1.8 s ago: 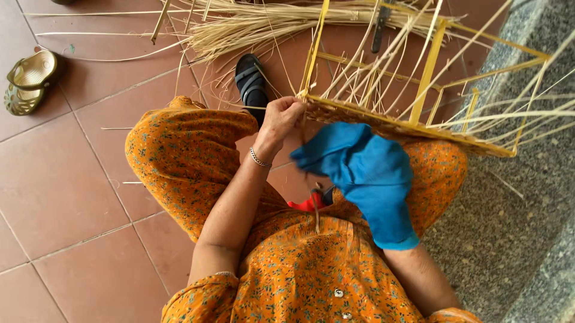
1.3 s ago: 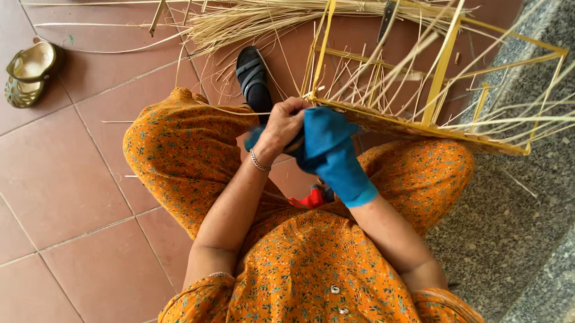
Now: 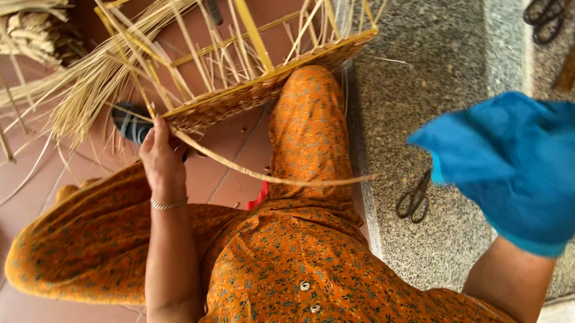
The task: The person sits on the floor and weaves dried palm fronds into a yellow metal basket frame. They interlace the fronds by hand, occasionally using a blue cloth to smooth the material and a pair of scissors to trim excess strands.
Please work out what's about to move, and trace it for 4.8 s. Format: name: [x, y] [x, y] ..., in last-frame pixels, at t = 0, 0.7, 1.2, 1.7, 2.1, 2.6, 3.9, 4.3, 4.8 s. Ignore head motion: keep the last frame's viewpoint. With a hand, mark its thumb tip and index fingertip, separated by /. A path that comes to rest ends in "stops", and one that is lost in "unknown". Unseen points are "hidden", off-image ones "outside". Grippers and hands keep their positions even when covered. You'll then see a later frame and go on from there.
blue cloth: [508, 161] [450, 140] [443, 132] [416, 141] stops
yellow metal basket frame: [243, 54] [287, 36] [292, 20] [276, 26] [277, 26] [278, 35] [282, 23] [282, 25] [259, 55]
dried palm frond strip: [256, 175] [245, 178] [126, 122] [146, 103] [113, 125] [110, 95] [210, 94] [284, 157] [195, 186]
left hand: [155, 122]/[172, 127] [206, 123]/[202, 114] [191, 113]/[192, 102] [174, 113]/[174, 106] [90, 114]/[33, 96] [184, 130]/[108, 93] [219, 137]/[210, 131] [220, 141]/[214, 135] [189, 154]/[172, 142]
right hand: [441, 154]/[447, 151] [440, 122]/[441, 123] [453, 122]/[451, 125] [431, 125]/[425, 132] [281, 164]/[273, 142] [226, 153]/[212, 141] [230, 121]/[227, 123] [251, 159]/[247, 155] [219, 211]/[235, 214]

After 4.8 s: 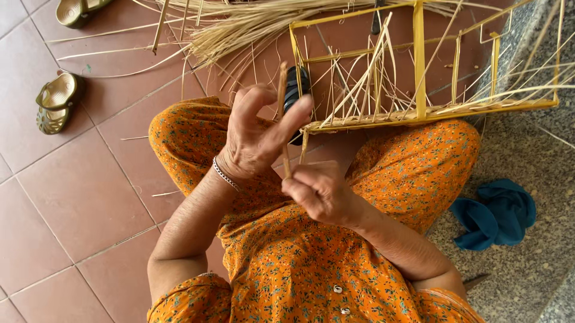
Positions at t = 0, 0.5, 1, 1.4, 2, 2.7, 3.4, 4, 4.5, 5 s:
yellow metal basket frame: [420, 65] [439, 73] [437, 66] [433, 67] [434, 68] [432, 66] [433, 63] [432, 63] [431, 62] [430, 59]
dried palm frond strip: [286, 148] [287, 141] [343, 98] [347, 91] [346, 101] [349, 95] [349, 85] [352, 106] [353, 102] [337, 144]
left hand: [298, 119]/[304, 100] [307, 116]/[313, 111] [332, 114]/[334, 110] [327, 115]/[326, 111] [327, 121]/[331, 118] [325, 118]/[328, 108] [328, 109]/[325, 111] [329, 117]/[325, 113] [325, 120]/[326, 115] [318, 117]/[323, 105]
right hand: [288, 180]/[296, 192] [338, 148]/[336, 133] [337, 152]/[335, 125] [342, 146]/[333, 124] [324, 135]/[330, 126] [326, 130]/[335, 130] [331, 128]/[337, 126] [329, 126]/[337, 125] [328, 136]/[333, 130] [340, 179]/[339, 174]

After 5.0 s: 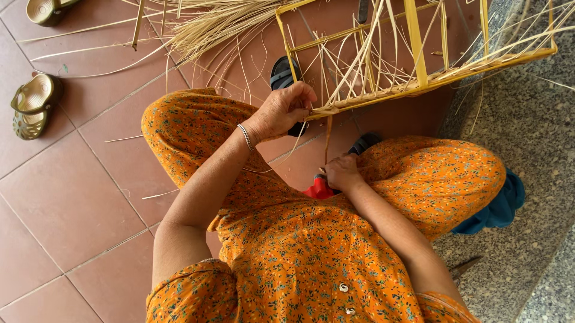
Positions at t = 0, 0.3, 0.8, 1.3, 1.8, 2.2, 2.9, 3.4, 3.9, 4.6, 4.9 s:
yellow metal basket frame: [413, 49] [410, 52] [410, 48] [410, 45] [406, 36] [416, 42] [416, 42] [416, 42] [416, 42] [421, 52] [421, 51]
dried palm frond strip: [328, 139] [334, 140] [307, 142] [314, 147] [314, 130] [315, 144] [304, 166] [289, 113] [289, 129] [314, 121] [318, 111]
left hand: [307, 112]/[311, 100] [305, 125]/[313, 106] [306, 122]/[311, 107] [286, 105]/[284, 89] [298, 108]/[298, 106] [283, 107]/[279, 99] [259, 103]/[257, 83] [272, 112]/[290, 90] [296, 95]/[301, 90] [312, 105]/[312, 97] [317, 104]/[314, 96]
right hand: [332, 174]/[332, 170] [327, 164]/[333, 148] [304, 157]/[309, 161] [313, 161]/[315, 161] [312, 135]/[318, 136] [312, 142]/[315, 137] [291, 167]/[290, 155] [295, 147]/[308, 160] [334, 129]/[333, 123] [323, 118]/[327, 122] [324, 123]/[329, 118]

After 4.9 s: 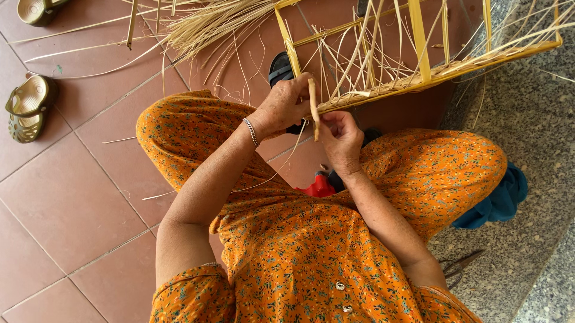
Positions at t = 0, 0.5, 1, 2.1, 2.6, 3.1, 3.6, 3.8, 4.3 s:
dried palm frond strip: [314, 109] [332, 121] [319, 123] [318, 138] [377, 130] [324, 161] [314, 120] [323, 106] [331, 103]
left hand: [313, 102]/[309, 95] [307, 101]/[309, 97] [314, 132]/[313, 104] [309, 118]/[307, 112] [290, 97]/[295, 83] [308, 145]/[320, 131] [310, 100]/[314, 91] [315, 102]/[316, 97] [314, 104]/[310, 95]
right hand: [320, 121]/[326, 116] [318, 142]/[321, 140] [320, 154]/[327, 133] [321, 161]/[325, 165] [404, 153]/[397, 129] [338, 183]/[342, 200] [327, 121]/[334, 117] [322, 116]/[332, 118] [318, 113]/[332, 117]

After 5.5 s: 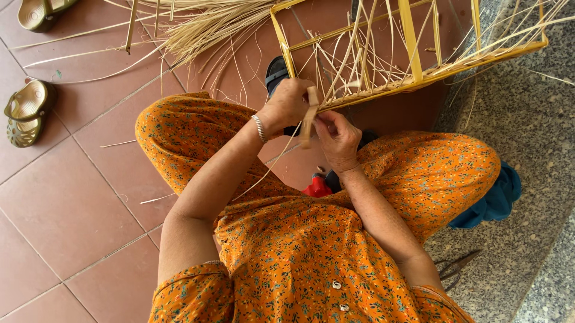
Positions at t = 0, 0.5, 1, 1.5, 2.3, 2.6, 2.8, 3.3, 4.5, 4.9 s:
dried palm frond strip: [309, 117] [315, 117] [331, 134] [319, 116] [321, 131] [324, 116] [313, 113] [311, 110] [311, 111] [317, 115]
left hand: [314, 108]/[316, 102] [311, 109]/[315, 93] [310, 116]/[310, 107] [315, 123]/[308, 107] [312, 113]/[310, 108] [282, 98]/[283, 89] [296, 112]/[297, 101] [299, 110]/[303, 101] [299, 106]/[298, 105] [291, 108]/[294, 100]
right hand: [315, 117]/[320, 112] [324, 117]/[329, 120] [351, 158]/[348, 146] [316, 122]/[330, 125] [328, 144]/[335, 151] [324, 126]/[332, 120] [311, 116]/[321, 111] [310, 111]/[320, 111] [311, 113]/[311, 103] [321, 120]/[325, 107]

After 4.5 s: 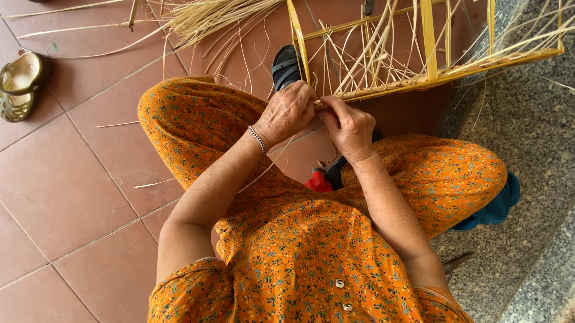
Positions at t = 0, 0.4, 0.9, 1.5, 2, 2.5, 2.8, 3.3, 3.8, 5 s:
yellow metal basket frame: [428, 45] [426, 47] [422, 48] [423, 51] [423, 55] [426, 57] [423, 55] [424, 56] [422, 49] [422, 56]
dried palm frond strip: [322, 107] [327, 112] [332, 120] [368, 130] [345, 134] [331, 111] [333, 108] [333, 108] [332, 106] [331, 114]
left hand: [309, 101]/[308, 100] [301, 103]/[304, 95] [325, 111]/[323, 104] [324, 109]/[323, 95] [319, 95]/[318, 77] [328, 95]/[330, 91] [324, 103]/[324, 93] [333, 106]/[339, 97] [330, 106]/[330, 96] [316, 124]/[335, 99]
right hand: [321, 109]/[323, 98] [330, 117]/[336, 104] [337, 130]/[338, 131] [387, 140]/[378, 127] [357, 152]/[355, 167] [358, 105]/[349, 109] [336, 116]/[338, 117] [336, 110]/[340, 113] [330, 114]/[336, 109] [333, 123]/[332, 121]

